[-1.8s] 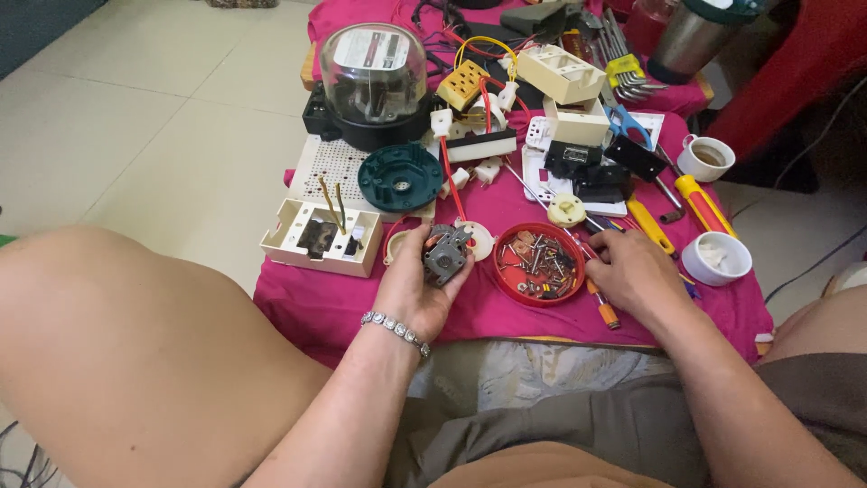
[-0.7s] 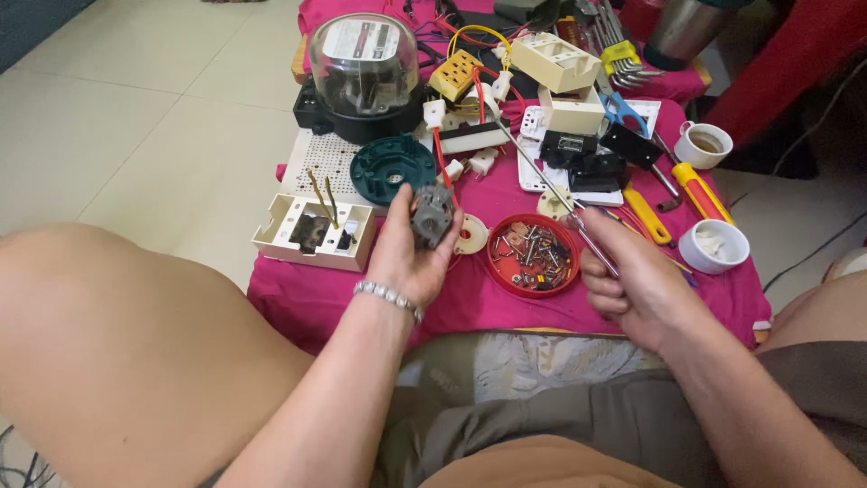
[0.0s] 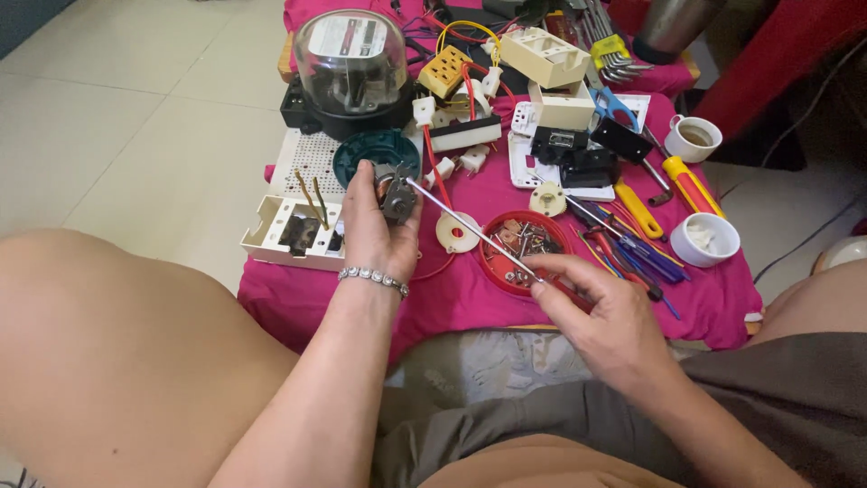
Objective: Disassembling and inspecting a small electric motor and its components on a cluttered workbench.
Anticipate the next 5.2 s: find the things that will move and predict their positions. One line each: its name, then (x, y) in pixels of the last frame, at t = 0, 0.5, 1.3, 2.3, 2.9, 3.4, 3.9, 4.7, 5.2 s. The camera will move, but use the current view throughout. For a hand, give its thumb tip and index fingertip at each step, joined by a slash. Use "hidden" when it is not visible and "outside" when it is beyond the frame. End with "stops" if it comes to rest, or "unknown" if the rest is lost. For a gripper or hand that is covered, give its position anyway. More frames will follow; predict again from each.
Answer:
long red-handled screwdriver: (504, 253) (494, 255) (498, 260) (493, 264) (495, 263) (499, 268) (503, 266) (504, 267) (506, 272)
left hand: (363, 159)/(368, 177) (361, 161)/(361, 176) (365, 166)/(361, 172) (371, 162)/(363, 167) (374, 160)/(364, 166) (374, 162)/(364, 166) (375, 160)/(364, 165) (381, 160)/(369, 164) (380, 155)/(370, 158)
right hand: (540, 291)/(528, 262) (532, 293)/(517, 268) (530, 286)/(512, 272) (532, 281)/(511, 311) (534, 274)/(528, 305) (540, 278)/(510, 314) (540, 277)/(522, 314) (537, 278)/(539, 300) (541, 283)/(510, 314)

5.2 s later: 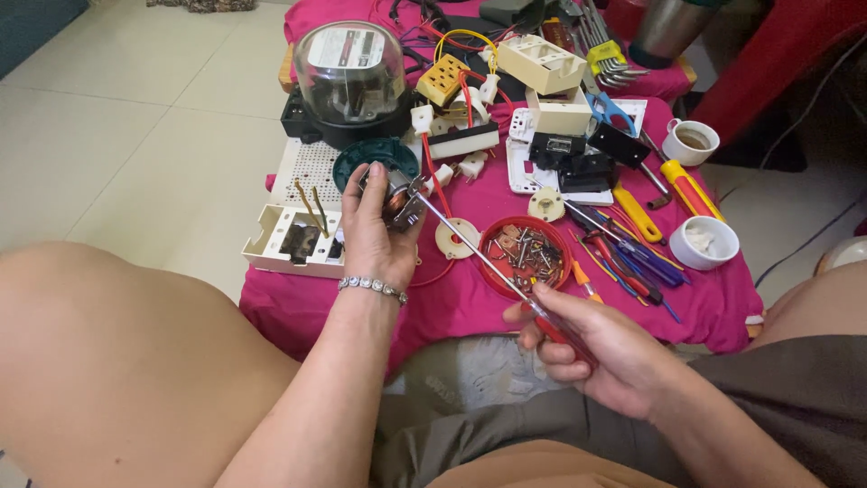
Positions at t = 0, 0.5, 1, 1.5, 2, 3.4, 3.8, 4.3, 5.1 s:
right hand: (538, 288)/(508, 319) (528, 287)/(501, 322) (536, 284)/(513, 304) (522, 305)/(514, 290) (508, 321)/(510, 303) (534, 286)/(521, 295) (535, 290)/(521, 291) (526, 300)/(525, 306) (537, 285)/(523, 297)

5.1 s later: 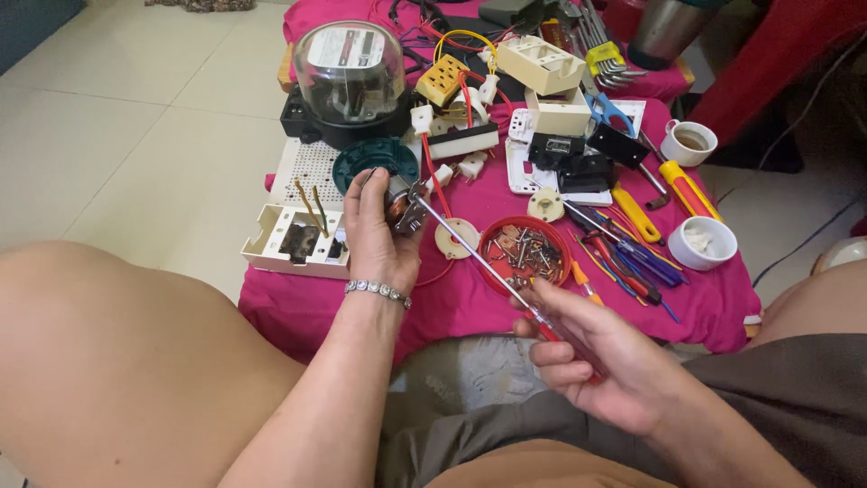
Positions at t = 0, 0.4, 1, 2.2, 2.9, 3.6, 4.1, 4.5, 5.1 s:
right hand: (538, 285)/(524, 297) (536, 295)/(518, 295) (539, 290)/(518, 297) (518, 309)/(526, 297) (533, 295)/(527, 298) (532, 293)/(503, 311) (539, 287)/(526, 308) (533, 288)/(525, 298) (526, 292)/(516, 295)

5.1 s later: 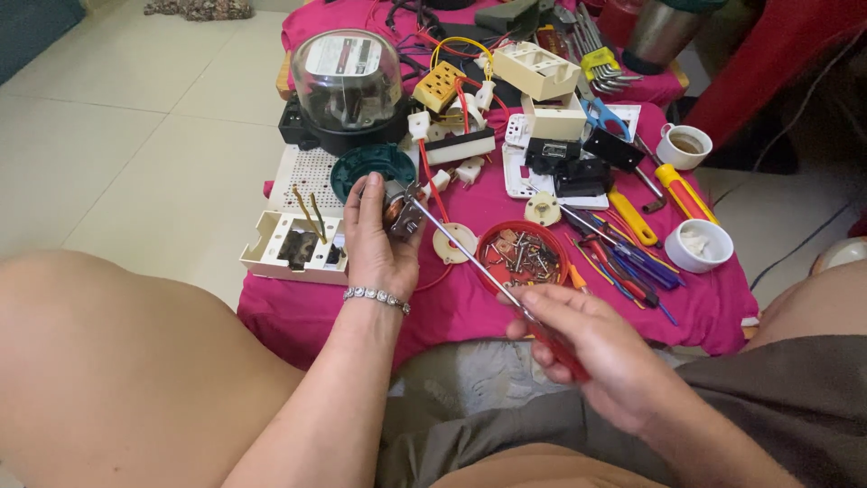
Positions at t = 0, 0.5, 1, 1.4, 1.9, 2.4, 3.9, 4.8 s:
small grey electric motor: (401, 210) (403, 209) (403, 208) (400, 208) (405, 209) (402, 208) (391, 206) (464, 230)
long red-handled screwdriver: (499, 285) (499, 278) (503, 272) (501, 284) (503, 286) (500, 278) (497, 276) (495, 262)
left hand: (375, 177)/(368, 182) (376, 175)/(369, 181) (375, 176)/(367, 180) (373, 176)/(367, 181) (377, 176)/(370, 181) (374, 176)/(369, 181) (358, 174)/(366, 182) (435, 191)/(447, 193)
right hand: (523, 295)/(513, 298) (526, 298)/(514, 295) (526, 300)/(518, 291) (518, 311)/(518, 299) (534, 289)/(521, 304) (525, 299)/(501, 282) (502, 301)/(482, 311) (487, 222)/(475, 254)

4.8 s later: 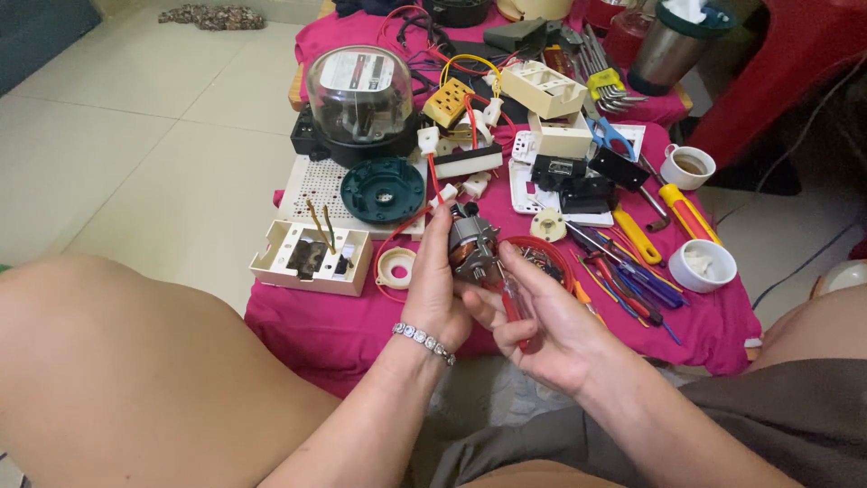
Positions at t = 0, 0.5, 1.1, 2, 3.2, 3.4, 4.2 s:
small grey electric motor: (473, 245) (482, 244) (495, 246) (481, 260) (406, 241) (404, 238) (406, 229)
long red-handled screwdriver: (504, 278) (516, 293) (548, 244) (518, 227) (497, 263) (494, 269) (507, 275)
left hand: (446, 207)/(456, 208) (463, 208)/(474, 217) (466, 214)/(482, 213) (471, 229)/(472, 243) (376, 206)/(401, 228) (373, 199)/(398, 221) (379, 203)/(401, 207)
right hand: (497, 239)/(484, 270) (501, 247)/(496, 263) (505, 258)/(519, 257) (493, 276)/(504, 244) (511, 296)/(504, 274) (513, 302)/(510, 282) (527, 318)/(523, 289)

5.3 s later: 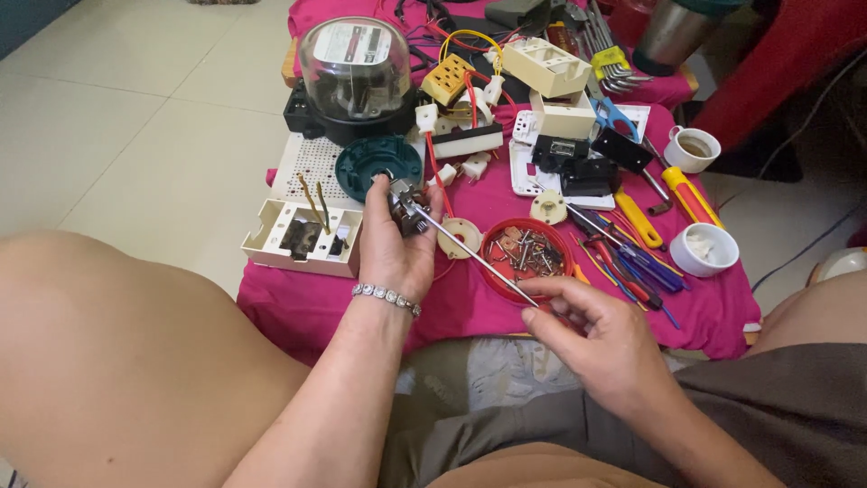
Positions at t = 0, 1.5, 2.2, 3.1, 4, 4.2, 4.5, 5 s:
small grey electric motor: (408, 207) (395, 199) (390, 197) (391, 199) (389, 210) stops
long red-handled screwdriver: (507, 281) (499, 273) (495, 281) (494, 300) (490, 287) (494, 299) (490, 289) (490, 290)
left hand: (382, 176)/(397, 182) (376, 179)/(386, 181) (375, 174)/(379, 176) (376, 179)/(380, 181) (375, 184)/(377, 190) stops
right hand: (527, 316)/(518, 291) (528, 309)/(520, 287) (514, 316)/(512, 301) (516, 307)/(516, 312) (521, 309)/(509, 301) (527, 305)/(518, 331) (514, 321)/(515, 309) (509, 323)/(516, 312)

